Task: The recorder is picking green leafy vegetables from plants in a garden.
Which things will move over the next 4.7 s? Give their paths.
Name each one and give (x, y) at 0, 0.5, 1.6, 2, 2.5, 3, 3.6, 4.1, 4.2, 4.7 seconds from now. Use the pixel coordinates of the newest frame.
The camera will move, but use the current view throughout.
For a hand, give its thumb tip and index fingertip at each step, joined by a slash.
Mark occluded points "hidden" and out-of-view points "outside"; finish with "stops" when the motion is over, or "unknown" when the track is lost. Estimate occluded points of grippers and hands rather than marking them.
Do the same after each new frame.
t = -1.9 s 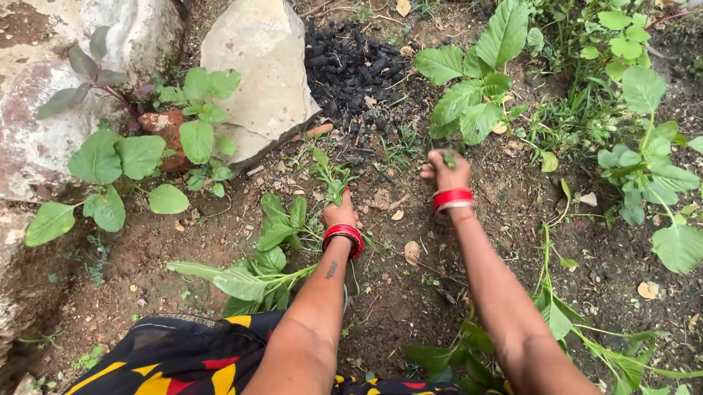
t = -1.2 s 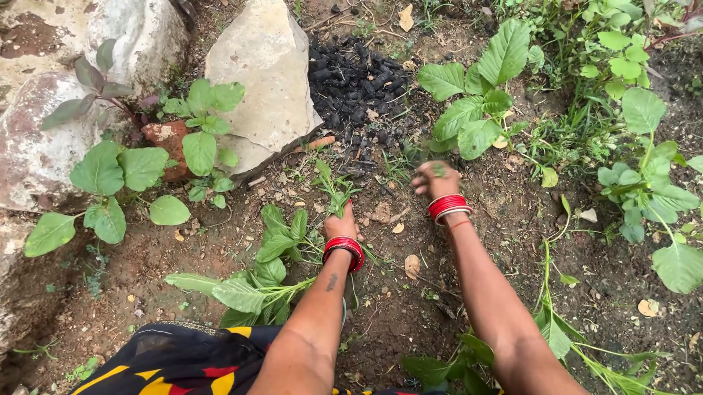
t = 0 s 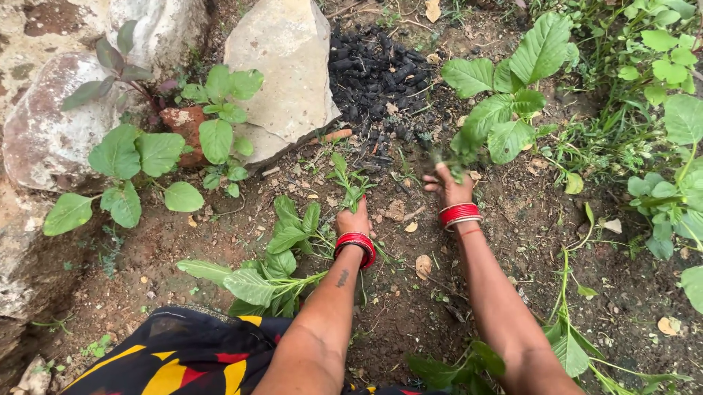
bunch of leafy greens: (350, 183) (350, 182) (353, 182) (352, 183) (354, 186) (348, 187) (510, 194) (594, 186) (621, 187) (681, 224)
small green sprigs: (456, 162) (414, 169) (470, 152) (432, 166) (514, 172) (464, 189) (544, 229) hidden hidden hidden
left hand: (363, 195)/(370, 216) (365, 193)/(370, 215) (366, 194)/(371, 214) (366, 195)/(370, 214) (367, 197)/(370, 213) (364, 197)/(365, 216) (512, 213)/(502, 221) (595, 214)/(555, 213) (616, 214)/(574, 206) (682, 258)/(653, 248)
right hand: (440, 163)/(438, 161) (423, 177)/(419, 172) (459, 163)/(457, 164) (449, 177)/(446, 165) (497, 172)/(493, 175) (473, 205)/(475, 202) (538, 249)/(546, 253) (557, 217)/(551, 203) (563, 220)/(564, 201) outside/(672, 234)

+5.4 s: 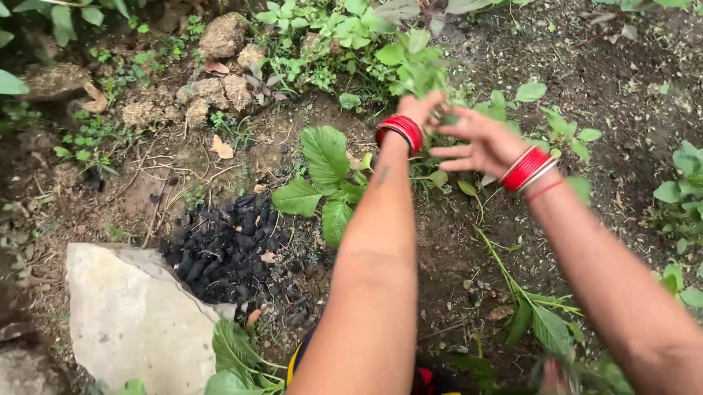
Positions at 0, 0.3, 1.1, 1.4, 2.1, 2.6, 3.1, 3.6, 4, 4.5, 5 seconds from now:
bunch of leafy greens: (421, 72) (407, 82) (381, 187) (382, 190) (438, 196) (438, 199) (436, 198) (436, 195) (432, 195) stops
small light-green seedling: (569, 134) (569, 134) (569, 134) (569, 134) (569, 134) (545, 122) (510, 111) (555, 114) (590, 120) (475, 121) (534, 137)
left hand: (445, 98)/(445, 105) (427, 110)/(421, 115) (391, 209)/(381, 218) (391, 211)/(382, 217) (443, 211)/(433, 212) (442, 224)/(420, 228) (441, 223)/(419, 226) (441, 220)/(421, 224) stops
right hand: (451, 129)/(437, 119) (434, 179)/(426, 173) (487, 173)/(483, 170) (483, 169)/(482, 168) (479, 172)/(477, 171) (513, 151)/(516, 150) (502, 140)/(507, 136) (515, 148)/(516, 145) (535, 147)/(535, 150) (451, 155)/(455, 147) (497, 154)/(488, 155)

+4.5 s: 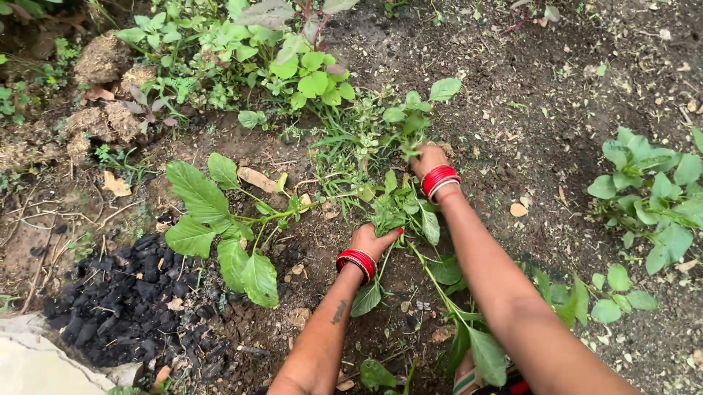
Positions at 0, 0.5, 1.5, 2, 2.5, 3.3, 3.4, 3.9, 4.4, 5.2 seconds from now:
bunch of leafy greens: (393, 206) (390, 207) (390, 206) (392, 208) (391, 207) (391, 210) (391, 209) (387, 207) (391, 208) (328, 186)
small light-green seedling: (413, 134) (472, 152) (429, 122) (414, 118) (435, 114) (435, 113) (475, 119) (371, 139) (436, 94) hidden
seedling with oval leaves: (417, 104) (417, 104) (417, 104) (411, 102) (417, 106) (445, 108) (485, 118) (369, 132) (437, 90) hidden
left hand: (399, 232)/(385, 231) (399, 232)/(385, 234) (399, 233)/(381, 236) (399, 236)/(382, 238) (398, 235)/(382, 238) (399, 235)/(383, 237) (399, 235)/(382, 238) (398, 235)/(382, 238) (400, 236)/(381, 239) (341, 210)/(337, 223)
right hand: (410, 157)/(413, 148) (454, 153)/(446, 155) (424, 145)/(426, 142) (409, 139)/(414, 132) (412, 129)/(413, 127) (409, 130)/(414, 130) (430, 123)/(432, 124) (400, 157)/(395, 146) (421, 127)/(424, 124) (351, 224)/(349, 217)

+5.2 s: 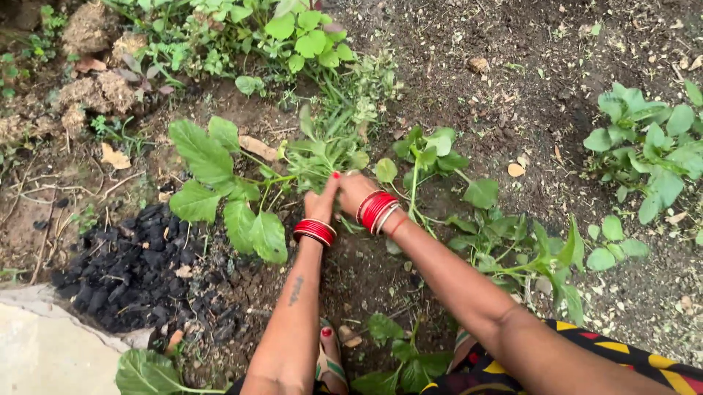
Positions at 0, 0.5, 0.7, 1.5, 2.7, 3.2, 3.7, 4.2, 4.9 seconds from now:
bunch of leafy greens: (324, 154) (320, 161) (322, 162) (349, 194) (279, 121) (256, 170) (310, 165) (297, 159) (297, 168)
tuft of pale small-leaved greens: (373, 82) (373, 82) (373, 82) (373, 82) (373, 82) (373, 82) (373, 82) (373, 82) (339, 73)
left hand: (337, 175)/(334, 190) (330, 184)/(322, 192) (327, 186)/(323, 193) (347, 227)/(333, 222) (302, 149)/(292, 145) (276, 179)/(278, 189) (321, 184)/(317, 181) (312, 178)/(311, 188) (314, 187)/(309, 192)
right hand: (347, 190)/(345, 184) (406, 111)/(409, 99) (401, 152)/(395, 149) (362, 141)/(365, 145) (331, 145)/(323, 135) (330, 125)/(324, 131) (348, 125)/(347, 127) (356, 117)/(348, 124) (348, 102)/(348, 91)

